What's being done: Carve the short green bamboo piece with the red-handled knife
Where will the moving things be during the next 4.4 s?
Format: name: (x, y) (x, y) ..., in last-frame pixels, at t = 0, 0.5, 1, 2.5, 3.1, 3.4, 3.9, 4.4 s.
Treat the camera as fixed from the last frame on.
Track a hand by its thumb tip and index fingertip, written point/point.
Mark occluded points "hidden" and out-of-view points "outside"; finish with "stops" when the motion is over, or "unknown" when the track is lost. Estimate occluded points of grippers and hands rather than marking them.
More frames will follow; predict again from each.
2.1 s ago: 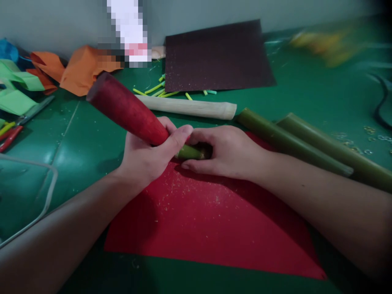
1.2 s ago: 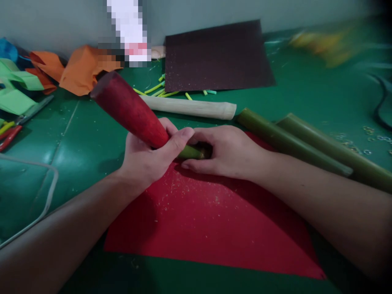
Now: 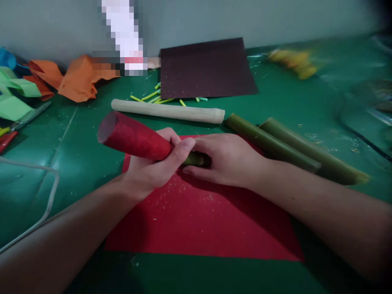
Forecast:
red-handled knife: (138, 140) (135, 135) (142, 129) (142, 119) (136, 118) (148, 122) (130, 118) (140, 114)
left hand: (195, 139)/(180, 159) (195, 136)/(182, 157) (197, 130)/(182, 151) (190, 137)/(181, 152) (192, 130)/(176, 155) (194, 138)/(178, 157) (192, 125)/(176, 149) (189, 129)/(175, 149)

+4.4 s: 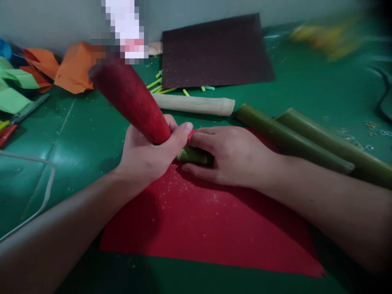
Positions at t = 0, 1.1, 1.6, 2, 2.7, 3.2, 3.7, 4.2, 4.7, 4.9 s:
red-handled knife: (134, 104) (130, 101) (131, 101) (133, 103) (137, 89) (128, 89) (127, 108) (128, 117) (135, 117) (136, 116)
left hand: (191, 121)/(175, 144) (187, 124)/(175, 143) (190, 125)/(179, 143) (191, 125)/(179, 144) (179, 122)/(166, 141) (173, 120)/(160, 139) (190, 127)/(176, 149) (188, 129)/(176, 150) (188, 133)/(174, 154) (190, 134)/(174, 155)

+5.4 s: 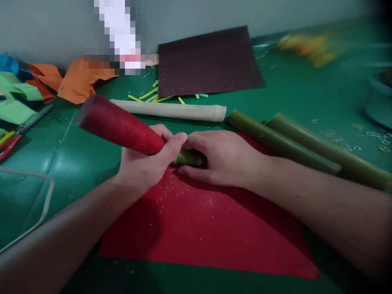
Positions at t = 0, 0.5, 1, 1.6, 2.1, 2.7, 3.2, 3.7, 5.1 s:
red-handled knife: (123, 128) (130, 130) (121, 126) (142, 130) (119, 125) (116, 133) (126, 128) (121, 126) (128, 119)
left hand: (180, 135)/(172, 151) (185, 142)/(170, 163) (182, 135)/(174, 150) (192, 147)/(173, 166) (188, 132)/(172, 157) (183, 138)/(167, 166) (187, 141)/(170, 163) (186, 136)/(169, 161) (189, 133)/(172, 160)
right hand: (181, 166)/(189, 158) (180, 167)/(189, 158) (179, 168)/(186, 157) (181, 166)/(196, 160) (180, 166)/(193, 157) (178, 165)/(184, 159) (178, 166)/(185, 160) (178, 167)/(183, 159) (177, 167)/(181, 157)

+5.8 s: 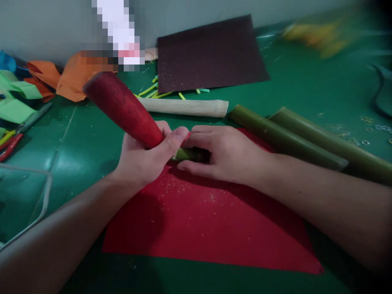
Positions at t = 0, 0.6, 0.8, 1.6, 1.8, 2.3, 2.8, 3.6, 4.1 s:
red-handled knife: (127, 112) (123, 118) (126, 114) (126, 113) (129, 114) (125, 115) (121, 120) (119, 122) (131, 116)
left hand: (194, 124)/(171, 152) (191, 127)/(173, 147) (193, 124)/(171, 154) (190, 126)/(171, 153) (189, 132)/(170, 152) (188, 130)/(171, 153) (186, 127)/(171, 148) (186, 127)/(172, 147) (194, 131)/(172, 156)

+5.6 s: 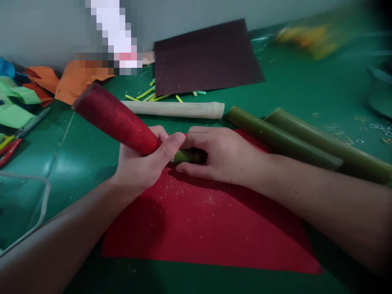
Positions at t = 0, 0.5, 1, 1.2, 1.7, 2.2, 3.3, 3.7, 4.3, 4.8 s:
red-handled knife: (119, 122) (128, 119) (123, 119) (123, 120) (128, 118) (122, 127) (125, 120) (123, 129) (127, 124) (124, 123)
left hand: (184, 131)/(167, 158) (185, 136)/(170, 152) (189, 129)/(166, 155) (189, 130)/(168, 156) (186, 132)/(171, 149) (190, 131)/(171, 152) (186, 133)/(169, 154) (186, 133)/(172, 151) (184, 136)/(169, 158) (182, 135)/(166, 158)

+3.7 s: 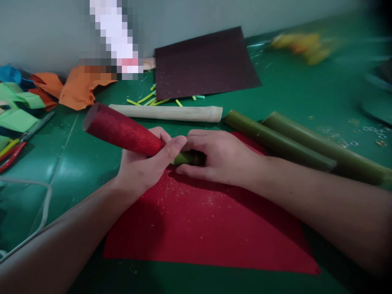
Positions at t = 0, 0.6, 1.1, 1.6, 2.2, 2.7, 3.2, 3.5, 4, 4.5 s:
red-handled knife: (125, 133) (129, 128) (126, 128) (133, 130) (129, 132) (121, 139) (121, 131) (134, 131) (141, 129) (129, 129)
left hand: (185, 136)/(172, 154) (183, 140)/(169, 161) (182, 138)/(166, 161) (183, 143)/(170, 161) (181, 140)/(170, 154) (181, 137)/(166, 156) (156, 137)/(169, 163) (169, 142)/(168, 165) (179, 143)/(171, 158) (177, 136)/(166, 157)

